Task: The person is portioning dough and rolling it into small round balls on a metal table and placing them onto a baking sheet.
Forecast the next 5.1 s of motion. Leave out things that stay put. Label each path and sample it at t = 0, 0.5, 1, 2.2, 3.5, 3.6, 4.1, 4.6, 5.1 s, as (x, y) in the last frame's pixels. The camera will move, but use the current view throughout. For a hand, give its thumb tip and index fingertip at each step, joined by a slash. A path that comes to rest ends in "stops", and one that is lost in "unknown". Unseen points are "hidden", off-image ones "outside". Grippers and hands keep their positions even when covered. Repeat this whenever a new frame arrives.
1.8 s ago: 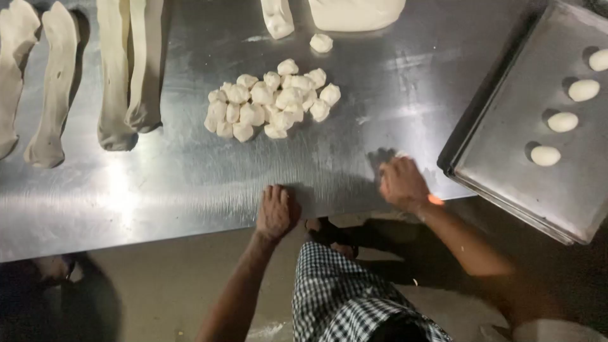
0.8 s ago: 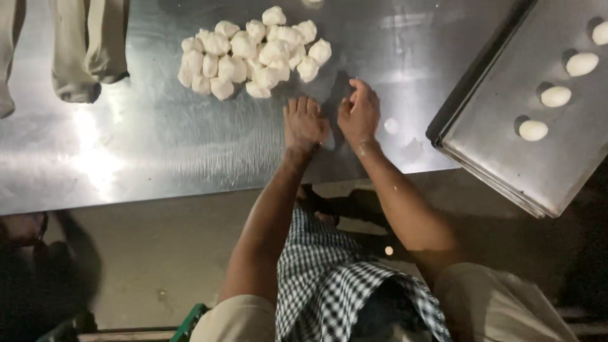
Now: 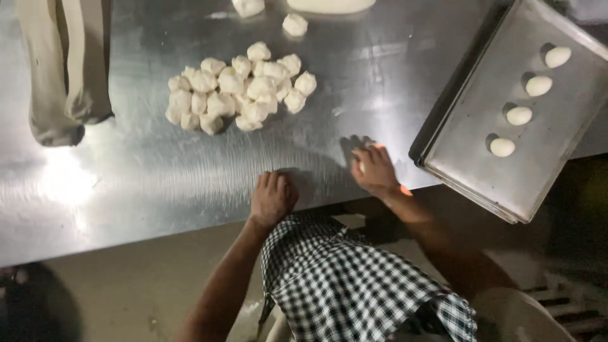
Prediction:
small dough ball: (275, 188) (316, 143) (399, 107) (519, 60) (544, 61) stops
small dough ball: (367, 160) (361, 108) (424, 131) (570, 95) (599, 96) stops
small dough ball: hidden hidden hidden hidden (252, 235) (257, 224) (279, 233) (299, 172) (287, 166)
small dough ball: hidden hidden hidden hidden (367, 204) (362, 193) (371, 208) (352, 164) (367, 156)
left hand: (291, 185)/(284, 173) (330, 141)/(324, 133) (402, 118)/(408, 97) (515, 72)/(539, 43) (261, 231)/(265, 211) (281, 208)/(265, 194) (284, 217)/(282, 209) (308, 157)/(302, 149) (298, 156)/(292, 145)
right hand: (356, 156)/(357, 142) (349, 99)/(372, 89) (417, 138)/(431, 112) (572, 93)/(591, 82) (363, 198)/(366, 187) (352, 183)/(353, 162) (352, 196)/(351, 193) (334, 142)/(337, 141) (351, 139)/(352, 133)

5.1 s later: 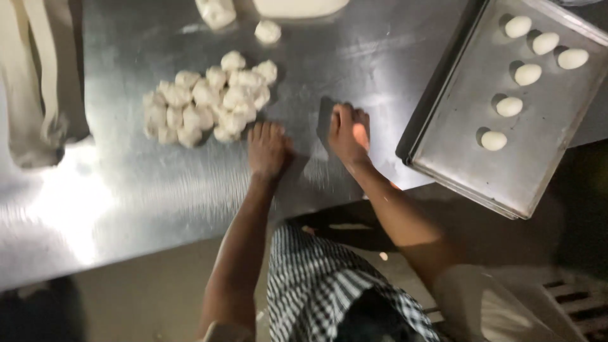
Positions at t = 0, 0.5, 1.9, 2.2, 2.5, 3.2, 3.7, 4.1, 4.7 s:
small dough ball: (270, 142) (265, 169) (321, 142) (381, 143) (575, 65) (545, 58) (504, 80) stops
small dough ball: (347, 123) (369, 144) (368, 123) (455, 139) outside (604, 84) (559, 106) stops
small dough ball: hidden hidden hidden hidden hidden hidden hidden (230, 145) (264, 221)
left hand: (284, 138)/(278, 129) (281, 164)/(273, 157) (313, 136)/(309, 133) (355, 155)/(353, 144) (495, 86)/(508, 62) (489, 79)/(497, 58) (346, 171)/(342, 161) (242, 195)/(233, 183) (272, 220)/(256, 212)
right hand: (334, 116)/(335, 109) (358, 143)/(360, 132) (348, 114)/(359, 108) (419, 150)/(435, 124) (563, 103)/(588, 91) (556, 92)/(578, 82) (423, 108)/(420, 101) (244, 144)/(235, 134) (358, 196)/(363, 182)

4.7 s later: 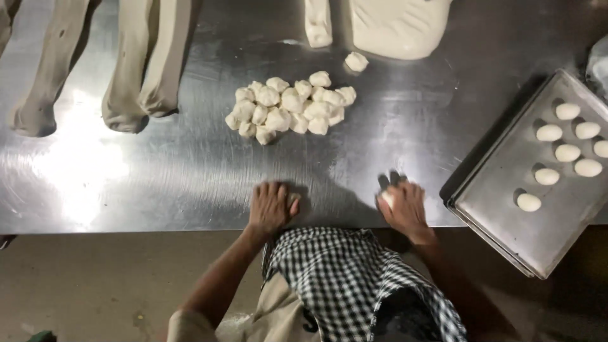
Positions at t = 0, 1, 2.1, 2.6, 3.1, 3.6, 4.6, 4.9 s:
small dough ball: (288, 199) (338, 189) (309, 159) (313, 139) (289, 164) (290, 180) (339, 172) (312, 185)
small dough ball: (389, 199) (371, 189) (365, 164) (382, 143) (393, 162) (399, 172) (395, 170) (420, 188)
left hand: (297, 201)/(282, 190) (341, 172)/(340, 176) (319, 159)/(313, 150) (326, 137)/(321, 132) (297, 157)/(294, 151) (297, 182)/(296, 168) (351, 173)/(349, 162) (322, 191)/(324, 180)
right hand: (382, 201)/(390, 189) (373, 170)/(368, 169) (351, 157)/(353, 159) (370, 130)/(378, 129) (379, 155)/(386, 146) (387, 169)/(388, 159) (386, 160)/(392, 155) (407, 177)/(414, 172)

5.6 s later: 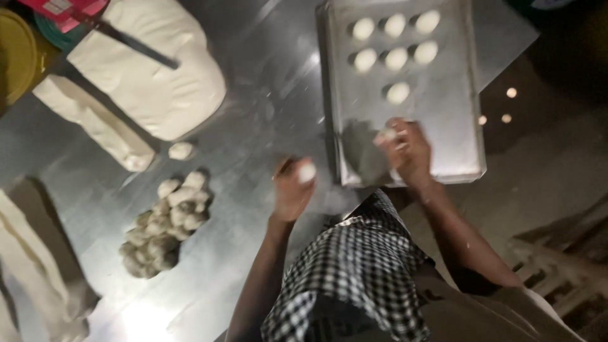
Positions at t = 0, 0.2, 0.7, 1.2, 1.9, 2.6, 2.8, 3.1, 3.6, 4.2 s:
small dough ball: (306, 172) (361, 106) (385, 78) stops
small dough ball: (387, 137) (451, 91) (450, 68) stops
small dough ball: (181, 150) (181, 150) (181, 150) (181, 150) (181, 150) (181, 150) (181, 150) (181, 150) (181, 150) (309, 204)
yellow pastry brush: hidden hidden outside outside (256, 254) outside hidden hidden hidden hidden
left hand: (311, 178)/(308, 160) (365, 114)/(362, 88) (362, 120)/(354, 97) (290, 241)/(285, 243) (277, 339)/(273, 336) (262, 230)/(226, 255) (305, 173)/(266, 172) (308, 231)/(298, 220) (219, 232)/(194, 231) (272, 224)/(262, 210)
right hand: (379, 138)/(389, 122) (438, 94)/(451, 79) outside outside (276, 245)/(266, 248) outside unknown

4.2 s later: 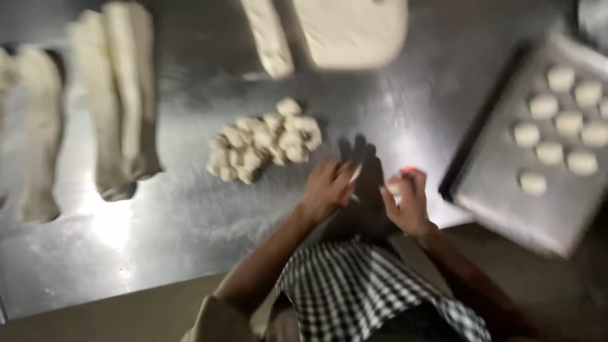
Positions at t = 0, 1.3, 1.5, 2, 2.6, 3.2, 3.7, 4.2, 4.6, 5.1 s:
small dough ball: (352, 175) (286, 181) (253, 221) (265, 203) (243, 186) (222, 181) (216, 176) (217, 205) (217, 187) (473, 192)
small dough ball: (396, 187) (380, 151) (398, 180) (362, 165) (367, 148) (386, 135) (409, 122) (412, 136) (383, 135) (587, 228)
left hand: (343, 183)/(350, 164) (290, 177)/(284, 169) (265, 210)/(259, 207) (269, 195)/(262, 192) (251, 173)/(239, 173) (227, 171)/(222, 175) (221, 163)/(215, 168) (220, 191)/(214, 194) (229, 180)/(217, 173) (471, 199)/(483, 178)
right hand: (387, 186)/(395, 178) (370, 149)/(377, 140) (384, 186)/(385, 175) (356, 163)/(360, 153) (357, 142)/(366, 130) (377, 128)/(384, 122) (402, 116)/(409, 108) (403, 130)/(408, 119) (379, 140)/(387, 124) (571, 226)/(589, 216)

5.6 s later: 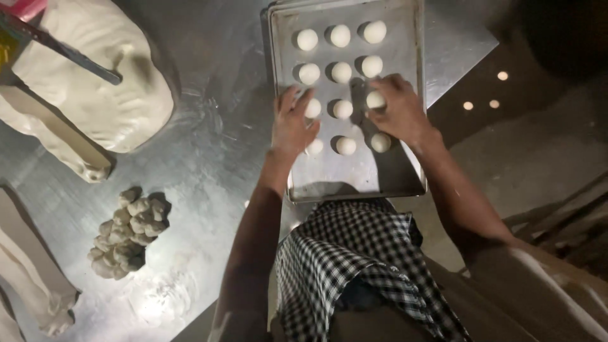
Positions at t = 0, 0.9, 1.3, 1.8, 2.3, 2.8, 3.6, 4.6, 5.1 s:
small dough ball: (312, 107) (308, 80) stops
small dough ball: (376, 100) (372, 83) stops
small dough ball: (313, 146) (317, 138) (311, 119) stops
small dough ball: (380, 143) (379, 135) (377, 117) stops
left hand: (316, 120)/(306, 93) (327, 159)/(319, 128) (291, 170)/(282, 161) (294, 162)/(286, 166) (294, 156)/(288, 161) (298, 156)/(291, 158) (298, 151)/(291, 157) (291, 155)/(283, 162) (298, 146)/(284, 146)
right hand: (370, 110)/(379, 81) (386, 120)/(399, 107) outside outside outside (321, 3)/outside (336, 45)/outside (279, 127)/(264, 88) (376, 73)/(383, 38)

